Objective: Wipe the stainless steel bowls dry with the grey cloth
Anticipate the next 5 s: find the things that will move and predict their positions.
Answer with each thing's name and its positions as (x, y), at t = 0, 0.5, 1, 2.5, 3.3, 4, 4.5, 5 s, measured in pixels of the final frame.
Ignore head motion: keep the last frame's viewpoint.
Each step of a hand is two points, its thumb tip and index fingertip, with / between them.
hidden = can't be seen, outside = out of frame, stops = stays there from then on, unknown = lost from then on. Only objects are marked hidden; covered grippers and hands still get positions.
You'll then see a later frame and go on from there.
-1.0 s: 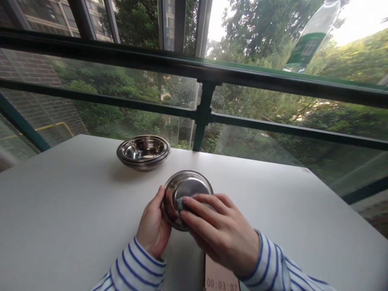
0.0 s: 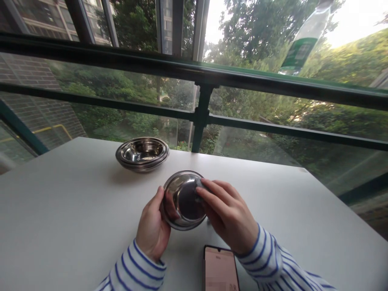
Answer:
small stainless steel bowl: (184, 200) (192, 199) (194, 204) (196, 216) (181, 198) (175, 192) (181, 198) (195, 222)
grey cloth: (199, 186) (212, 207) (213, 199) (231, 198) (206, 200) (201, 194) (201, 185) (223, 193)
left hand: (168, 188)/(175, 186) (176, 191)/(184, 197) (181, 195)/(188, 200) (183, 196)/(191, 196) (162, 191)/(171, 186) (150, 189)/(159, 175) (160, 189)/(169, 178) (187, 197)/(194, 197)
right hand: (205, 207)/(195, 192) (184, 244)/(170, 234) (189, 229)/(179, 209) (193, 222)/(182, 199) (180, 240)/(168, 232) (193, 227)/(181, 217) (210, 199)/(202, 181) (203, 220)/(184, 203)

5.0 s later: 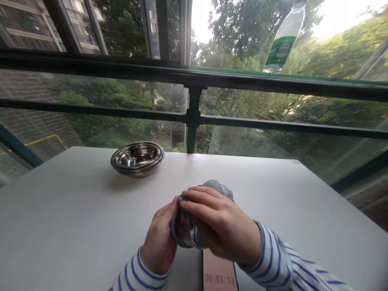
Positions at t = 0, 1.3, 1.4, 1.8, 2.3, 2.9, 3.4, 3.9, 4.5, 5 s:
small stainless steel bowl: (191, 221) (182, 201) (182, 201) (181, 200) (190, 213) (187, 214) (173, 198) (179, 197) (184, 198) (189, 208)
grey cloth: (215, 191) (201, 204) (203, 200) (201, 205) (194, 188) (188, 198) (191, 184) (200, 204) (202, 203) (194, 183)
left hand: (182, 198)/(189, 197) (166, 194)/(174, 193) (166, 194)/(175, 192) (165, 193)/(173, 192) (177, 194)/(183, 192) (178, 195)/(184, 197) (150, 190)/(158, 178) (159, 192)/(169, 188) (168, 191)/(176, 193) (174, 195)/(181, 199)
right hand: (197, 218)/(179, 203) (180, 238)/(163, 223) (184, 230)/(169, 216) (178, 240)/(161, 225) (204, 197)/(190, 183) (195, 207)/(182, 192) (199, 199)/(190, 179) (175, 245)/(158, 236) (178, 239)/(162, 229) (205, 200)/(191, 182)

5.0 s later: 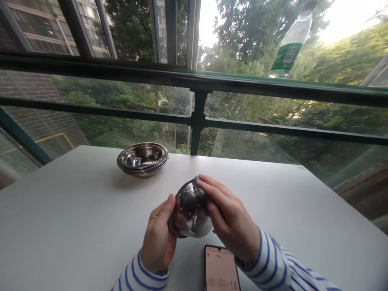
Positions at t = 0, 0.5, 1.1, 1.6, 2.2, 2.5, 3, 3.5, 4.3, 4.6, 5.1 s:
small stainless steel bowl: (193, 209) (176, 195) (195, 213) (195, 212) (176, 198) (187, 201) (195, 212) (183, 201) (221, 199) (235, 202) (229, 205)
grey cloth: (199, 185) (203, 201) (203, 185) (222, 201) (190, 195) (208, 208) (202, 184) (210, 205) (263, 214) (267, 211) (266, 213)
left hand: (178, 196)/(186, 201) (154, 190)/(163, 183) (180, 195)/(188, 191) (179, 197)/(186, 198) (157, 192)/(164, 180) (170, 194)/(179, 192) (178, 195)/(186, 192) (164, 192)/(170, 188) (210, 191)/(210, 203) (226, 201)/(225, 210) (237, 225)/(230, 226)
right hand: (210, 203)/(195, 184) (181, 238)/(166, 231) (211, 193)/(200, 177) (189, 229)/(174, 211) (199, 215)/(189, 191) (180, 247)/(163, 234) (211, 195)/(200, 178) (190, 234)/(175, 221) (268, 199)/(261, 185) (275, 193)/(267, 182) (275, 192)/(265, 183)

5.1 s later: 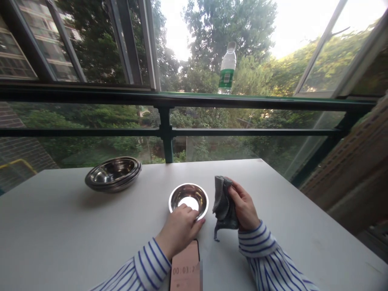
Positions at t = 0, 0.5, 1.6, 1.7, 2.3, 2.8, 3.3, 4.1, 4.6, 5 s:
grey cloth: (225, 204) (220, 207) (209, 206) (207, 204) (212, 192) (199, 194) (196, 193) (213, 204) (201, 188) (200, 191)
left hand: (203, 220)/(200, 223) (215, 203)/(214, 193) (198, 182)/(201, 182) (197, 180)/(199, 178) (184, 169)/(183, 163) (169, 162)/(167, 160) (163, 162)/(164, 161) (194, 208)/(198, 194) (168, 164)/(167, 164) (172, 173)/(171, 162)
right hand: (228, 185)/(225, 179) (226, 187)/(219, 184) (214, 205)/(219, 179) (214, 206)/(218, 180) (244, 168)/(243, 165) (240, 154)/(236, 152) unknown

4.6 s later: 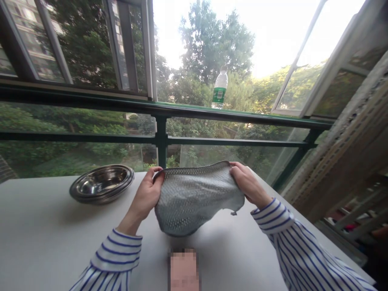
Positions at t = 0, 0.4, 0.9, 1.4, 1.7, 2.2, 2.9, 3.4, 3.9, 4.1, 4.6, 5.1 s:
small stainless steel bowl: (186, 215) (186, 215) (186, 215) (186, 215) (186, 215) (186, 215) (186, 215) (186, 215) (186, 215) (185, 211) (186, 209) (180, 206)
grey cloth: (198, 196) (198, 199) (194, 203) (193, 192) (185, 186) (183, 196) (185, 197) (194, 209) (200, 193) (194, 201) (177, 219) (179, 220)
left hand: (167, 173)/(165, 172) (171, 182)/(168, 171) (170, 187)/(170, 187) (168, 174)/(168, 181) (183, 181)/(183, 177) (177, 184)/(177, 174) (171, 183)/(179, 184) (188, 202)/(193, 188) (169, 208)/(170, 212) (176, 215)/(175, 211) (174, 216)/(170, 205) (169, 214)/(167, 202)
right hand: (230, 168)/(223, 165) (231, 171)/(229, 165) (231, 185)/(226, 178) (220, 172)/(218, 175) (194, 178)/(190, 177) (197, 186)/(193, 175) (203, 191)/(197, 197) (195, 202)/(188, 187) (208, 200)/(201, 190) (201, 207)/(194, 198) (184, 230)/(177, 213) (185, 238)/(173, 222)

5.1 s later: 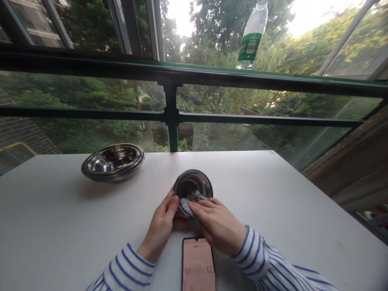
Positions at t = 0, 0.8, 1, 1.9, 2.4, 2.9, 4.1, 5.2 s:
grey cloth: (192, 205) (185, 205) (198, 201) (195, 204) (185, 205) (197, 205) (194, 207) (183, 192)
right hand: (198, 223)/(185, 205) (195, 222)/(181, 212) (205, 222)/(193, 213) (201, 224)/(189, 214) (190, 227)/(180, 207) (202, 222)/(191, 213) (204, 222)/(200, 221) (187, 194)/(181, 188)

